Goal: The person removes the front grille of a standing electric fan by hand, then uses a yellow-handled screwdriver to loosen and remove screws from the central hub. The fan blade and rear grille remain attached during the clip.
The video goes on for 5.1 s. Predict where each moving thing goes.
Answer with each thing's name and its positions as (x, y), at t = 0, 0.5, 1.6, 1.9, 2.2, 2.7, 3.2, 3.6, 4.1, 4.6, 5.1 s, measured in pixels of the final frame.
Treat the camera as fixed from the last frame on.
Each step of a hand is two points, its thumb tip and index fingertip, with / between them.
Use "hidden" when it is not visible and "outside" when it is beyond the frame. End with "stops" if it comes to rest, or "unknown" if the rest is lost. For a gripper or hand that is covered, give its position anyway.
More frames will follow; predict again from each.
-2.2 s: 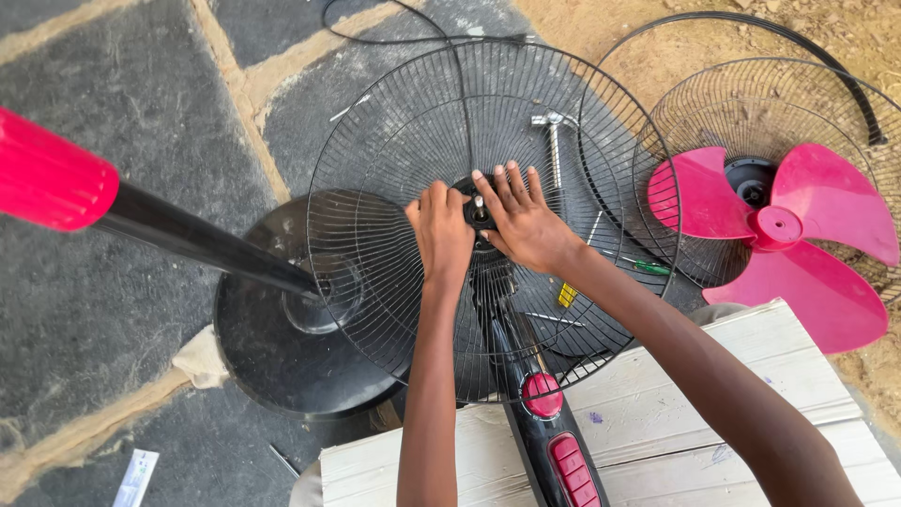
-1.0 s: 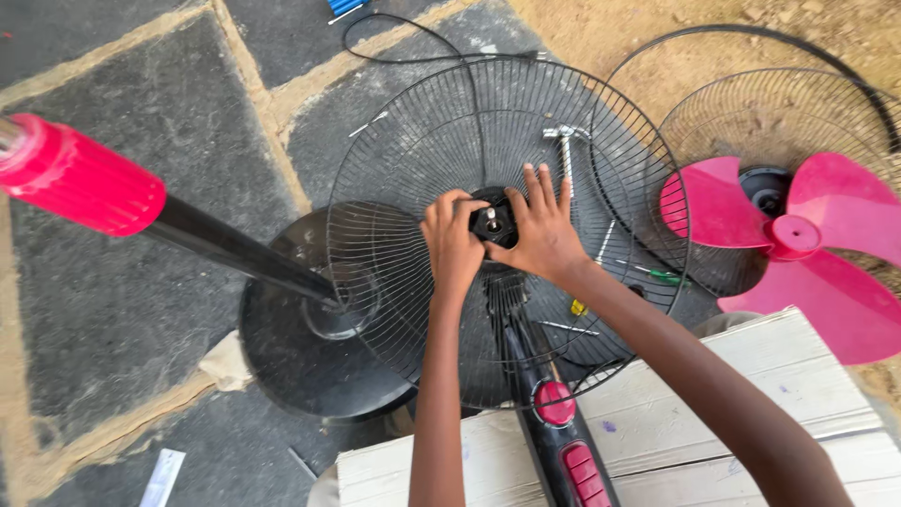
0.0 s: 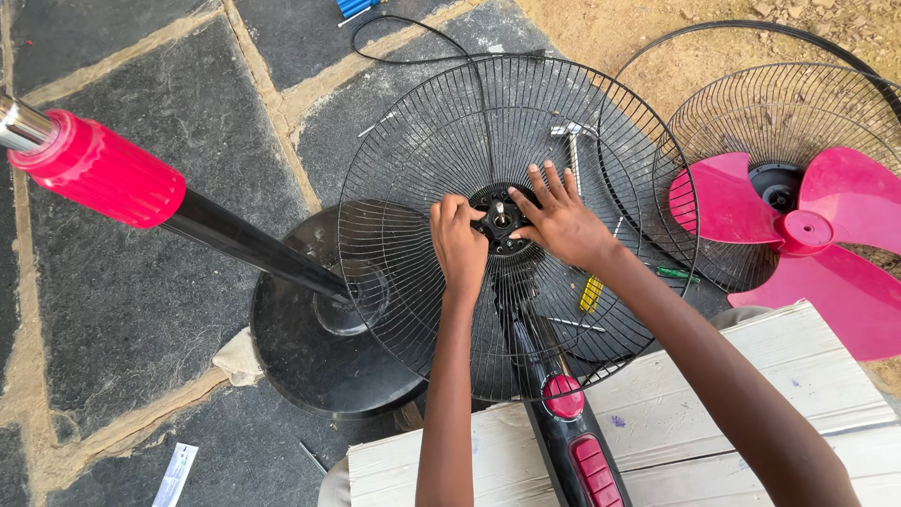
left hand: (470, 224)/(477, 216) (463, 224)/(464, 205) (462, 229)/(467, 213) (461, 228)/(470, 219) (457, 229)/(467, 220) (475, 222)/(477, 204) (462, 224)/(473, 222) (492, 235)/(482, 196) (466, 231)/(474, 222) (479, 235)/(482, 203) (472, 230)/(476, 219)
right hand: (514, 239)/(511, 189) (507, 238)/(512, 166) (502, 231)/(509, 179) (509, 226)/(498, 181) (509, 233)/(504, 172) (504, 239)/(504, 174) (516, 218)/(515, 160) (500, 241)/(511, 171) (515, 221)/(517, 164) (500, 241)/(508, 166) (511, 223)/(523, 172)

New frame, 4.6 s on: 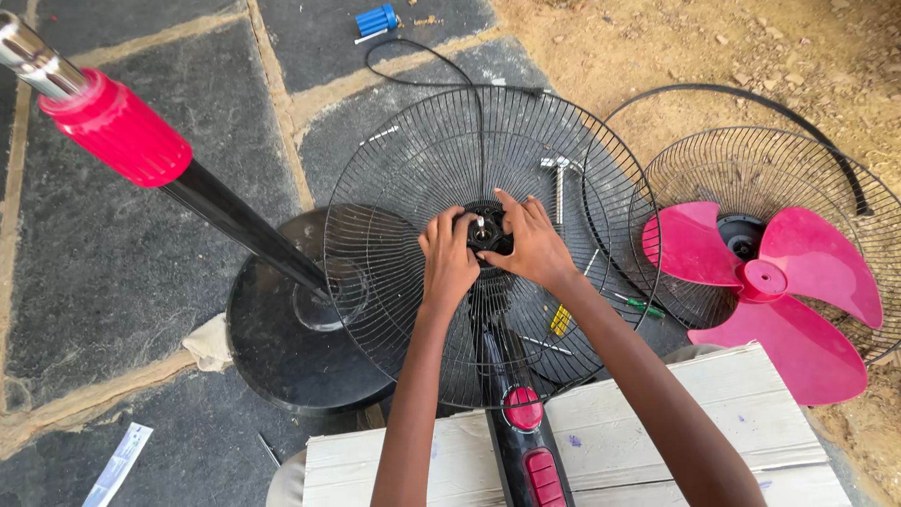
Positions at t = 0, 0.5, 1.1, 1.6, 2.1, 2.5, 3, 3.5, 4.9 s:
left hand: (465, 250)/(471, 219) (458, 244)/(463, 233) (486, 237)/(465, 194) (463, 229)/(453, 231) (489, 232)/(454, 196) (468, 223)/(454, 211) (455, 222)/(431, 202) (457, 228)/(453, 220) (444, 233)/(449, 235)
right hand: (484, 257)/(499, 186) (496, 241)/(513, 194) (488, 249)/(505, 192) (494, 249)/(500, 204) (492, 249)/(511, 177) (491, 251)/(498, 189) (485, 250)/(503, 183) (496, 241)/(509, 182) (492, 245)/(494, 204)

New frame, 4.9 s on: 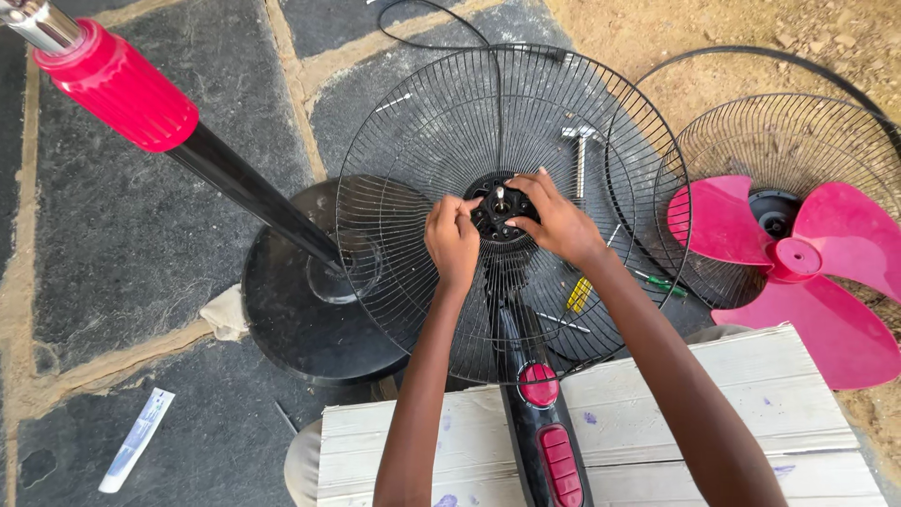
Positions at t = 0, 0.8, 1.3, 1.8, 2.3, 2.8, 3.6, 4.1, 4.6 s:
left hand: (459, 210)/(464, 213) (473, 208)/(467, 211) (480, 213)/(471, 186) (475, 221)/(468, 196) (464, 222)/(468, 216) (465, 204)/(472, 194) (466, 206)/(464, 191) (478, 208)/(464, 189) (471, 203)/(456, 179)
right hand: (508, 223)/(511, 180) (522, 206)/(530, 182) (513, 229)/(522, 186) (511, 219)/(525, 176) (528, 190)/(541, 160) (511, 222)/(517, 173) (514, 203)/(521, 173) (514, 222)/(526, 178) (507, 239)/(518, 169)

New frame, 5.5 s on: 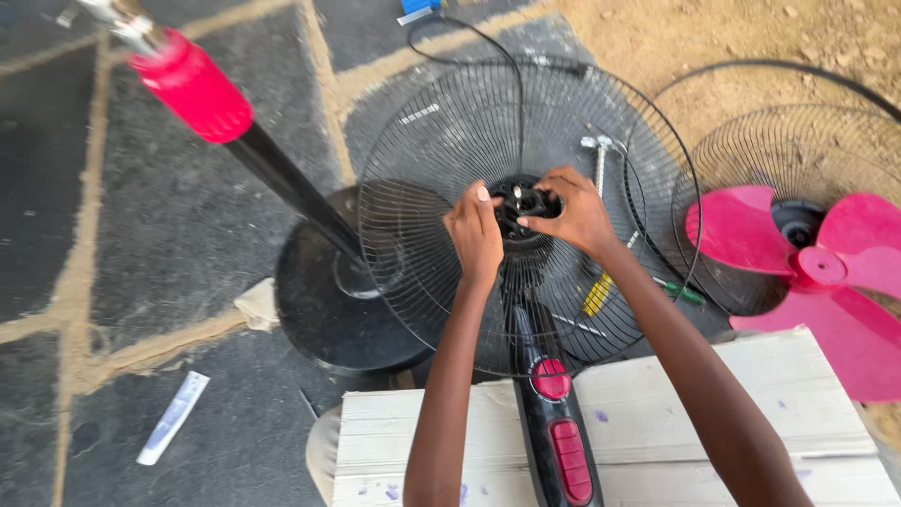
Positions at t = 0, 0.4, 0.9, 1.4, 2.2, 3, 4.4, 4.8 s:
black plastic locking nut: (524, 204) (538, 158) (805, 224) (854, 224) outside outside hidden hidden
black wire fan grille with open hub: (522, 210) (522, 210) (510, 213) (493, 214) (479, 217) (520, 205) (528, 202) (529, 201)
left hand: (484, 197)/(484, 188) (500, 242)/(494, 227) (387, 323)/(392, 318) (419, 334)/(417, 330) (423, 340)/(421, 329) (450, 319)/(416, 292) (464, 337)/(427, 281) (463, 333)/(427, 283)
right hand: (525, 223)/(540, 189) (535, 187)/(553, 139) (899, 220)/(854, 211) outside outside (649, 195)/(646, 204) (686, 194)/(671, 188) (687, 194)/(673, 188)

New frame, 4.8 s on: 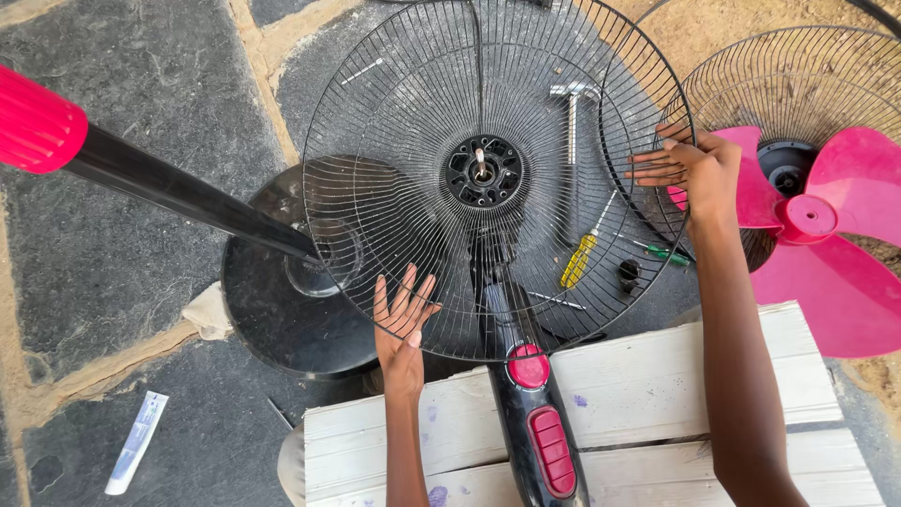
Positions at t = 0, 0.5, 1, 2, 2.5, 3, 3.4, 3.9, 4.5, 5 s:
black wire fan grille with open hub: (483, 170) (473, 169) (481, 158) (481, 165) (481, 174) (488, 189) (486, 189) (486, 188) (488, 187) (488, 177)
left hand: (420, 330)/(380, 272) (410, 344)/(366, 280) (426, 355)/(372, 285) (409, 380)/(384, 297) (404, 373)/(389, 310) (398, 365)/(389, 323) (397, 363)/(387, 325) (394, 353)/(384, 328) (394, 338)/(392, 322) (400, 335)/(408, 311)
right hand: (672, 141)/(656, 134) (670, 137)/(654, 128) (706, 127)/(687, 104) (709, 135)/(691, 116) (703, 150)/(679, 124) (715, 152)/(686, 126) (706, 149)/(682, 128) (709, 151)/(682, 125) (700, 143)/(681, 127) (701, 129)/(691, 141)

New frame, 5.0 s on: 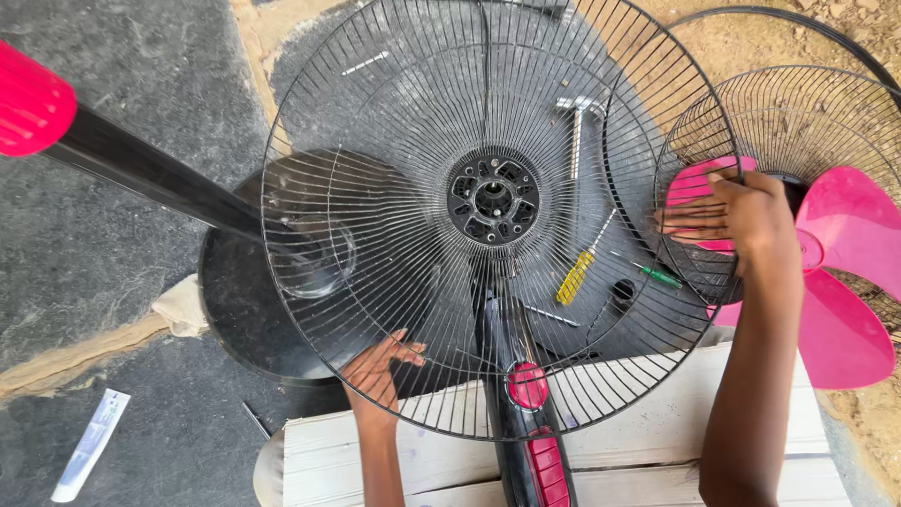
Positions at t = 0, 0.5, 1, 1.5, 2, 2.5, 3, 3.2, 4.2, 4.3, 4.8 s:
black wire fan grille with open hub: (493, 200) (490, 203) (501, 193) (494, 211) (504, 214) (504, 212) (509, 209) (510, 203) (497, 210) (493, 211) (495, 220)
left hand: (389, 360)/(398, 334) (381, 386)/(425, 328) (405, 414)/(424, 317) (319, 363)/(397, 314) (333, 387)/(408, 318) (407, 379)/(421, 312) (423, 371)/(431, 307) (416, 377)/(424, 304) (385, 359)/(397, 313) (391, 359)/(401, 317) (385, 376)/(389, 324)
right hand: (716, 169)/(703, 179) (730, 171)/(706, 155) (738, 178)/(718, 155) (701, 181)/(702, 182) (705, 173)/(678, 200) (752, 149)/(686, 147) (769, 145)/(664, 157) (778, 149)/(670, 146) (728, 199)/(683, 163) (740, 196)/(695, 164) (733, 222)/(687, 186)

